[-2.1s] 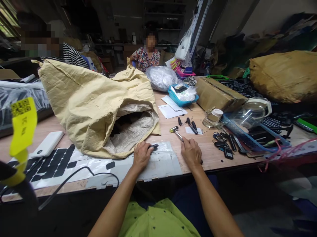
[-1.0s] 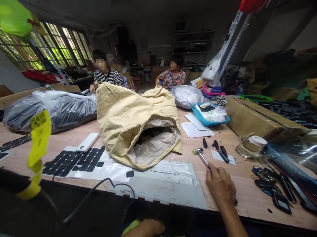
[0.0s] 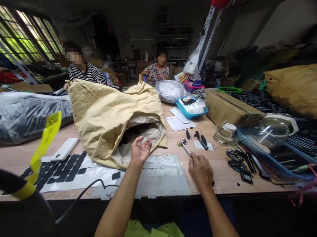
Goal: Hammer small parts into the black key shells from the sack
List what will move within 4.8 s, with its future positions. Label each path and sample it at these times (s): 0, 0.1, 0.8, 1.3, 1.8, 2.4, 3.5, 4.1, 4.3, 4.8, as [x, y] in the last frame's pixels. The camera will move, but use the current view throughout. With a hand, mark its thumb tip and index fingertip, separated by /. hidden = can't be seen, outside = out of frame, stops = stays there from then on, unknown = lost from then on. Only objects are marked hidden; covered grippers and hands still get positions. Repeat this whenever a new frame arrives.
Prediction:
black key shell: hidden hidden hidden [152, 150] [157, 165] stops
left hand: [141, 135]/[142, 136] [141, 132]/[139, 134] [143, 138]/[141, 140] [154, 153]/[151, 152] [156, 167]/[158, 163] [158, 164]/[159, 160] stops
right hand: [192, 158]/[190, 153] [192, 158]/[190, 153] [192, 159]/[190, 153] [192, 158]/[190, 153] [191, 158]/[190, 153] [191, 158]/[190, 153] [192, 158]/[190, 153] [192, 158]/[190, 153] [192, 158]/[190, 154] [180, 147]/[165, 132]

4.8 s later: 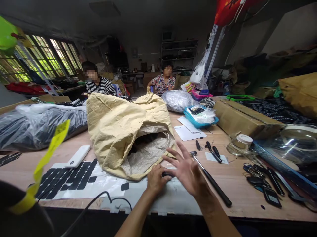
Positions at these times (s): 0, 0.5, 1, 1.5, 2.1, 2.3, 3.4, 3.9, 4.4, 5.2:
small mallet with yellow tip and black handle: [210, 178] [210, 178] [199, 177] [187, 194] [209, 180] [214, 175] [214, 176] stops
right hand: [192, 160]/[174, 142] [189, 163]/[187, 156] [198, 177]/[192, 174] [191, 197]/[180, 183] [207, 179]/[201, 170] [212, 172]/[208, 165] stops

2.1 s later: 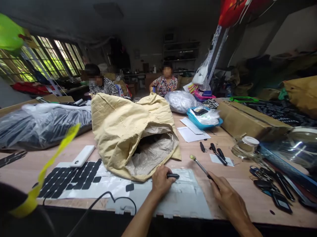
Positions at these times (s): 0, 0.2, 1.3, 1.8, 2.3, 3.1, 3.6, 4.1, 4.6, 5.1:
small mallet with yellow tip and black handle: [213, 181] [217, 176] [218, 178] [220, 178] [220, 179] [220, 178] [220, 179] [220, 177] [221, 177] [197, 190]
black key shell: hidden hidden hidden hidden hidden hidden hidden [144, 161] [167, 215] [168, 177]
right hand: [211, 180]/[204, 171] [216, 173]/[211, 166] [215, 174]/[211, 166] [215, 173]/[212, 167] [215, 173]/[211, 166] [214, 173]/[211, 167] [214, 173]/[212, 167] [216, 174]/[213, 167] [217, 174]/[213, 167] [196, 193]/[189, 181]

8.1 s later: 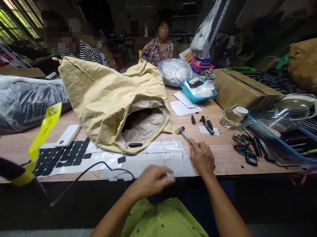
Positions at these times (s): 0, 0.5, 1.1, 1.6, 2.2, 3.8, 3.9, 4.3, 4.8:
small mallet with yellow tip and black handle: [196, 148] [193, 147] [194, 146] [180, 163] [186, 159] [195, 139] stops
black key shell: [135, 145] [145, 142] [164, 146] [162, 145] [164, 146] hidden hidden hidden hidden
left hand: [169, 178]/[173, 175] [146, 145]/[147, 143] [161, 148]/[161, 146] stops
right hand: [192, 146]/[189, 139] [191, 146]/[188, 139] [191, 147]/[187, 139] [179, 164]/[173, 153] [186, 159]/[179, 150] [188, 133]/[189, 132] stops

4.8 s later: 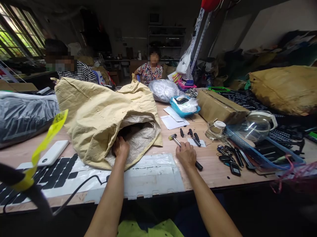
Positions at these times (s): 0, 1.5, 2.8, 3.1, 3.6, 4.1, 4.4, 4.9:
left hand: [124, 143]/[123, 140] [155, 163]/[160, 158] stops

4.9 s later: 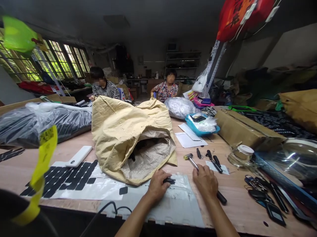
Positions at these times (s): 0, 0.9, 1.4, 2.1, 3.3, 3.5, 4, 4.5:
small mallet with yellow tip and black handle: [205, 178] [207, 182] [203, 175] [203, 174] [208, 179] [207, 178] [201, 195] [190, 201]
right hand: [196, 168]/[196, 166] [197, 170]/[196, 168] [195, 167]/[195, 166] [194, 166]/[195, 166] [198, 169]/[197, 167] [197, 168]/[196, 166] [196, 186]/[191, 181] [187, 197]/[179, 183]

